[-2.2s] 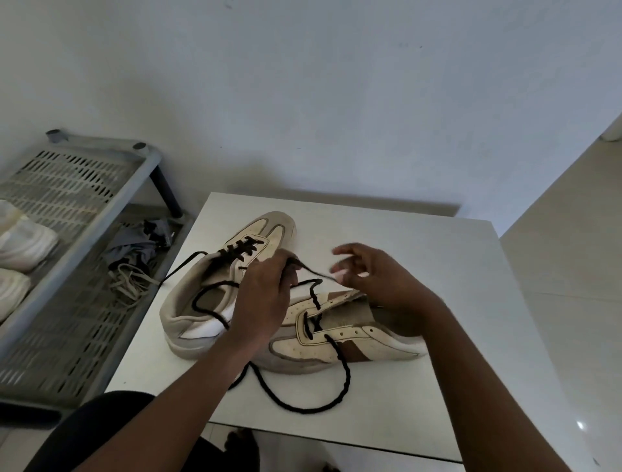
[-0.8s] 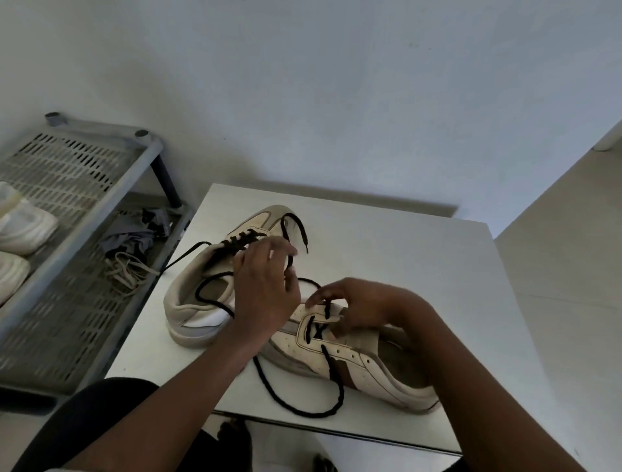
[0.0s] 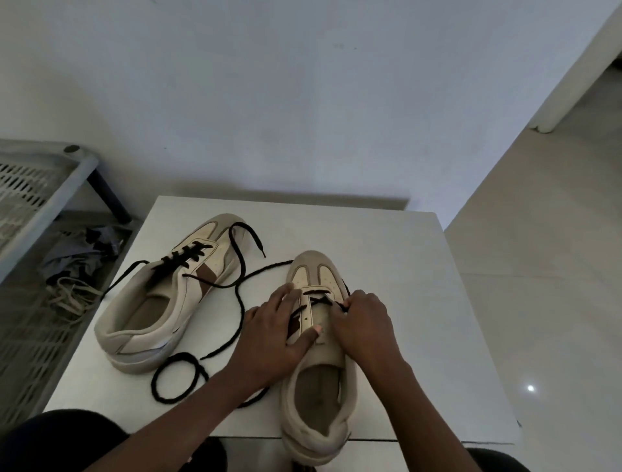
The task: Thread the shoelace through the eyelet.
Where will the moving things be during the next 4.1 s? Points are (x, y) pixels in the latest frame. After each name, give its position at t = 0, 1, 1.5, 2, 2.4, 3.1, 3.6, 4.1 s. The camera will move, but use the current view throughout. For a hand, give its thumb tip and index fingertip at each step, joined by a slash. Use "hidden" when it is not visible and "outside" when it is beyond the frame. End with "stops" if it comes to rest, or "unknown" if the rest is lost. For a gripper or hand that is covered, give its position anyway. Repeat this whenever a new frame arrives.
beige sneaker with brown stripe: (319, 350) (291, 344) (290, 342) (287, 344) stops
black shoelace: (319, 299) (316, 307) (322, 292) (324, 294) (316, 294) (281, 314) (316, 318) (324, 317)
left hand: (318, 328)/(301, 287) (289, 317)/(303, 283) (300, 292)/(309, 286) (316, 257)/(325, 261) (320, 272)/(330, 279) (266, 226)/(283, 235) (326, 281)/(329, 306) (302, 316)/(291, 292)
right hand: (335, 300)/(344, 301) (354, 300)/(353, 285) (319, 255)/(323, 249) (338, 256)/(323, 270) (361, 267)/(355, 264) (292, 307)/(284, 311) (319, 256)/(298, 262) (380, 239)/(362, 257)

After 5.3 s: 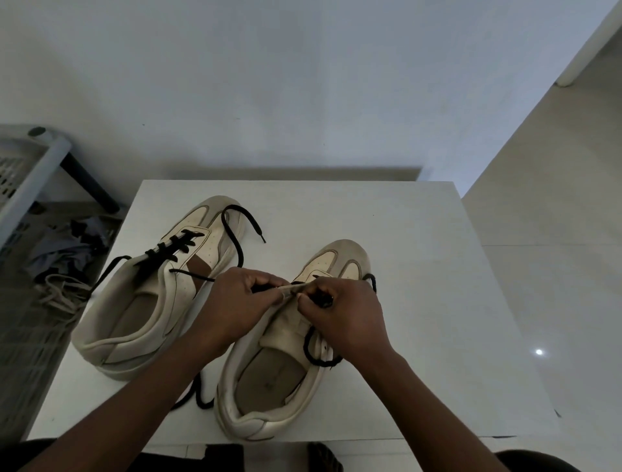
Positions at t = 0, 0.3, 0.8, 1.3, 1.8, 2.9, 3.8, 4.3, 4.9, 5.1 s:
black shoelace: (313, 326) (310, 326) (305, 325) (312, 306) (303, 301) (290, 293) (291, 293) (293, 292) (308, 298) (308, 298)
left hand: (280, 290)/(295, 286) (284, 290)/(297, 284) (278, 282)/(296, 289) (268, 268)/(273, 278) (145, 222)/(151, 216) (187, 220)/(190, 218) (218, 233)/(220, 221) (277, 268)/(277, 271) (292, 322)/(290, 282) (275, 308)/(280, 282)
right hand: (302, 296)/(299, 296) (299, 294)/(294, 289) (295, 294)/(288, 287) (335, 278)/(312, 270) (353, 284)/(316, 273) (352, 285)/(312, 272) (344, 282)/(313, 275) (342, 283)/(313, 275) (335, 290)/(318, 277) (346, 290)/(335, 282)

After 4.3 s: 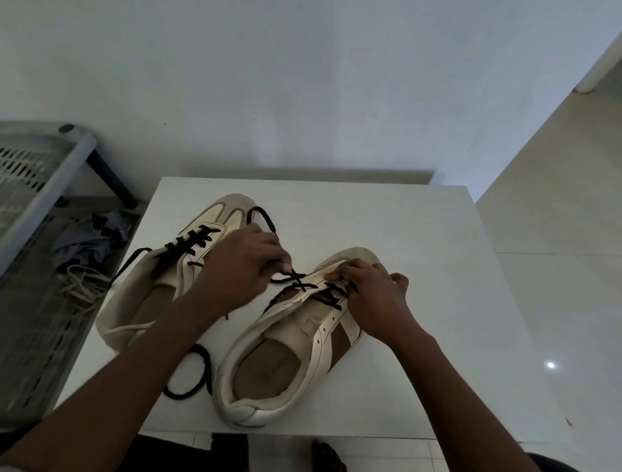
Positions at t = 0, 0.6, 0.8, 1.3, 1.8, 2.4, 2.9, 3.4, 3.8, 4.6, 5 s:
beige sneaker with brown stripe: (296, 336) (293, 329) (299, 324) (329, 325) (327, 324) (326, 320) (320, 323) (321, 324) (318, 326) stops
black shoelace: (306, 288) (321, 294) (321, 294) (321, 294) (353, 293) (355, 287) (351, 300) (348, 313) (339, 314) (353, 322) (351, 322)
left hand: (291, 264)/(291, 267) (305, 317)/(302, 279) (288, 304)/(293, 279) (313, 280)/(294, 282) (337, 277)/(307, 296) (320, 276)/(294, 289) (318, 277)/(298, 290) (322, 278)/(302, 289) (322, 282)/(296, 292) (317, 282)/(293, 291) (312, 257)/(304, 290)
right hand: (353, 282)/(325, 273) (346, 289)/(330, 275) (357, 289)/(346, 281) (387, 305)/(380, 309) (345, 267)/(340, 283) (398, 221)/(386, 232) (404, 249)/(404, 256) (366, 273)/(362, 266) (346, 285)/(342, 288) (426, 270)/(422, 266) (440, 255)/(468, 258)

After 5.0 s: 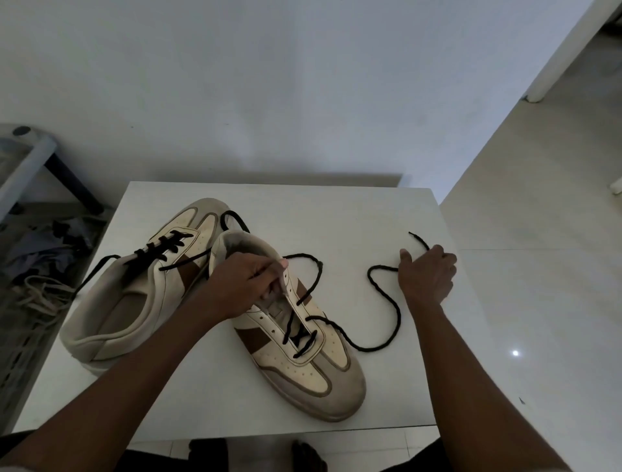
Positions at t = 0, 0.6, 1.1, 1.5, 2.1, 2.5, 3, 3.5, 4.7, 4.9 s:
beige sneaker with brown stripe: (288, 327) (284, 331) (284, 330) (285, 332) (282, 332) (277, 327) (277, 326) (275, 326) (267, 313) (268, 314)
black shoelace: (326, 321) (306, 321) (302, 324) (306, 327) (292, 338) (285, 332) (281, 326) (275, 336) (274, 309) (276, 309)
left hand: (285, 259)/(277, 292) (268, 312)/(266, 310) (260, 326)/(266, 303) (270, 331)/(277, 319) (255, 327)/(271, 322) (253, 312)/(272, 311) (260, 305)/(275, 301) (271, 322)/(264, 318) (248, 296)/(249, 278) (262, 295)/(260, 291)
right hand: (407, 253)/(432, 256) (310, 282)/(304, 281) (289, 280)/(286, 281) (312, 267)/(306, 273) (285, 316)/(267, 317) (287, 313)/(271, 312) (283, 315)/(272, 315) (282, 313)/(273, 319) (312, 295)/(281, 284) (312, 294)/(284, 288)

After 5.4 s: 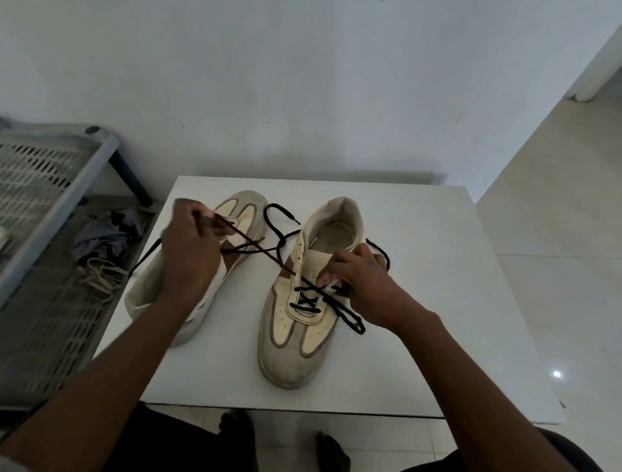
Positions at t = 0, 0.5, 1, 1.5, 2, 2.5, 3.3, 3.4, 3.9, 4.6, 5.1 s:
beige sneaker with brown stripe: (309, 292) (308, 294) (309, 293) (308, 294) (308, 291) (325, 303) stops
black shoelace: (311, 287) (314, 293) (307, 287) (306, 291) (305, 291) (325, 298) (342, 295) (333, 299) (324, 305) stops
left hand: (201, 213)/(210, 209) (295, 281)/(296, 275) (219, 236)/(226, 231) (270, 258)/(275, 263) (289, 266)/(290, 254) (294, 276)/(298, 275) (327, 227)/(347, 245) (328, 222)/(358, 248) (320, 226)/(334, 237) (300, 261)/(328, 244) (304, 266)/(323, 262)
right hand: (346, 284)/(316, 277) (353, 282)/(321, 269) (350, 281)/(322, 272) (353, 283)/(323, 273) (346, 282)/(323, 276) (392, 253)/(395, 238) (387, 212)/(385, 208) (361, 227)/(364, 225) (378, 211)/(351, 220) (352, 234)/(339, 246) (372, 244)/(366, 243)

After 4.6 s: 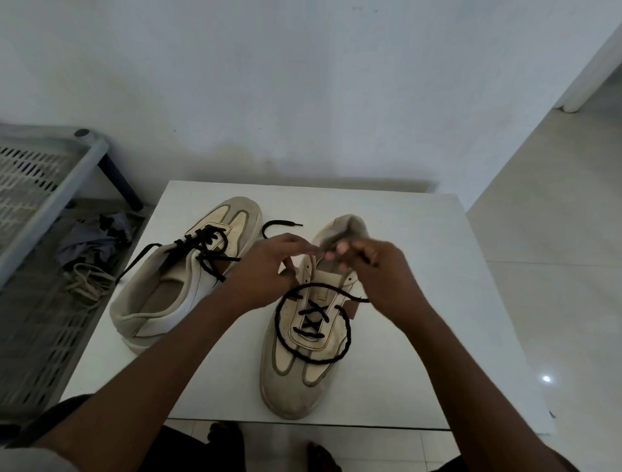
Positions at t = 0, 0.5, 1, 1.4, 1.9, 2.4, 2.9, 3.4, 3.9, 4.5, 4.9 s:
beige sneaker with brown stripe: (312, 315) (311, 315) (311, 315) (312, 315) (313, 313) (317, 311) (317, 311) (314, 312) (305, 309) stops
black shoelace: (314, 313) (317, 317) (311, 318) (310, 317) (310, 317) (310, 316) (311, 316) (308, 319) (302, 311) stops
left hand: (292, 269)/(320, 253) (295, 275)/(314, 271) (291, 277)/(306, 271) (295, 279)/(302, 269) (289, 273)/(294, 269) (294, 276)/(294, 271) (296, 276)/(297, 269) (291, 284)/(295, 275) (259, 257)/(263, 258) (240, 236)/(229, 207) (268, 248)/(274, 258)
right hand: (344, 243)/(330, 256) (363, 254)/(358, 253) (319, 278)/(310, 275) (314, 282)/(300, 275) (311, 277)/(308, 278) (308, 277)/(299, 269) (308, 275)/(297, 273) (306, 281)/(297, 276) (337, 254)/(338, 278) (331, 258)/(335, 276) (329, 260)/(338, 281)

